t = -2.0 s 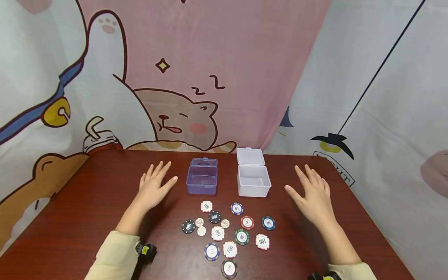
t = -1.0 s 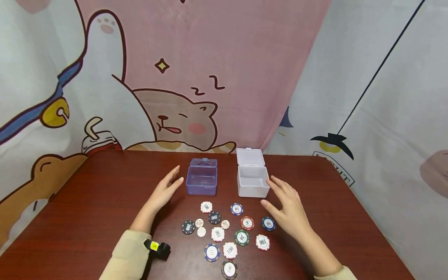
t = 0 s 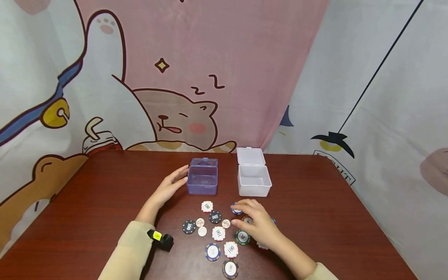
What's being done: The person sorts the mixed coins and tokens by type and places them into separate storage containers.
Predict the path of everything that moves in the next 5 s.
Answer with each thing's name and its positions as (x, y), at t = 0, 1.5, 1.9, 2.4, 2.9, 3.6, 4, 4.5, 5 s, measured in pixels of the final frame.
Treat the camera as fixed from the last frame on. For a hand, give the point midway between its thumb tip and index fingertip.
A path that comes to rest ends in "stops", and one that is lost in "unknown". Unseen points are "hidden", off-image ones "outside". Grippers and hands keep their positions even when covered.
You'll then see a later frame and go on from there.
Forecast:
small silver coin: (226, 223) (226, 224) (225, 225) (225, 225) (227, 221) (223, 208) (219, 203) (213, 192) (210, 183)
right hand: (236, 216) (230, 226) (229, 226) (230, 227) (232, 224) (228, 211) (224, 205) (218, 194) (214, 184)

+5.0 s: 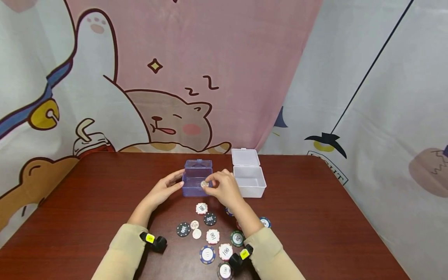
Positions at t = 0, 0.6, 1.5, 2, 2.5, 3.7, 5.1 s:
right hand: (209, 186) (207, 178) (206, 178) (203, 181) (202, 194) (199, 221) (200, 226)

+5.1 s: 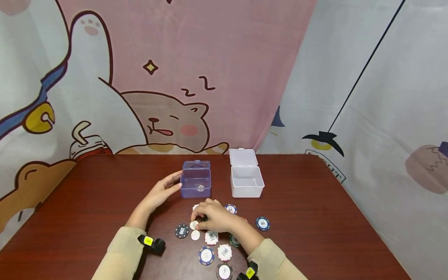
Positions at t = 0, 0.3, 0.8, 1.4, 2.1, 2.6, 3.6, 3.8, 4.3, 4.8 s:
small silver coin: (194, 225) (196, 223) (196, 223) (197, 215) (198, 200) (197, 188) (199, 175) (200, 176) (200, 176) (204, 188)
right hand: (198, 227) (200, 225) (201, 220) (203, 213) (205, 198) (204, 186) (206, 174) stops

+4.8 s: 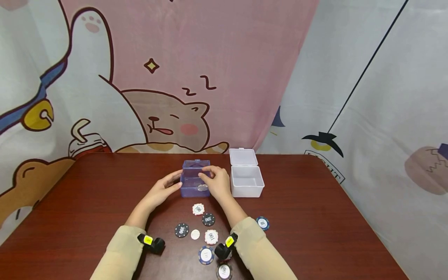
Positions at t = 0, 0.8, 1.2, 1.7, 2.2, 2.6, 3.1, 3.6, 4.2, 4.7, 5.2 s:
right hand: (205, 173) (198, 190) (198, 205) (198, 224) (198, 232) (198, 236) (198, 237) (199, 238) (200, 234) (201, 233) (202, 226)

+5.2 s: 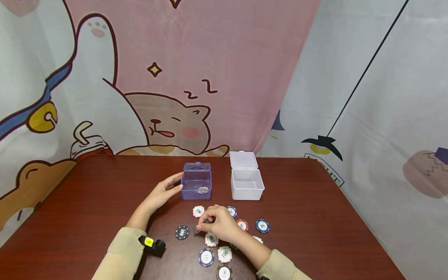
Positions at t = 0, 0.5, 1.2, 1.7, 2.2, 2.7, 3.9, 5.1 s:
small silver coin: (197, 229) (200, 215) (200, 198) (200, 189) (201, 180) (202, 177) (201, 182) (201, 186)
right hand: (203, 228) (206, 214) (208, 198) (207, 188) (207, 179) (208, 176) stops

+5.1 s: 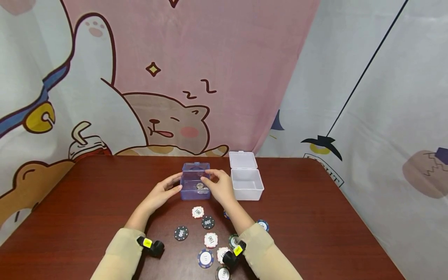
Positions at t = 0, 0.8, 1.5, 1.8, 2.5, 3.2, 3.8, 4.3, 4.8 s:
left hand: (186, 180) (186, 181) (187, 181) (186, 180) (186, 181) (186, 180) (179, 184) (174, 197) (177, 212)
right hand: (208, 175) (216, 177) (242, 175) (253, 173) (267, 175) (268, 178) stops

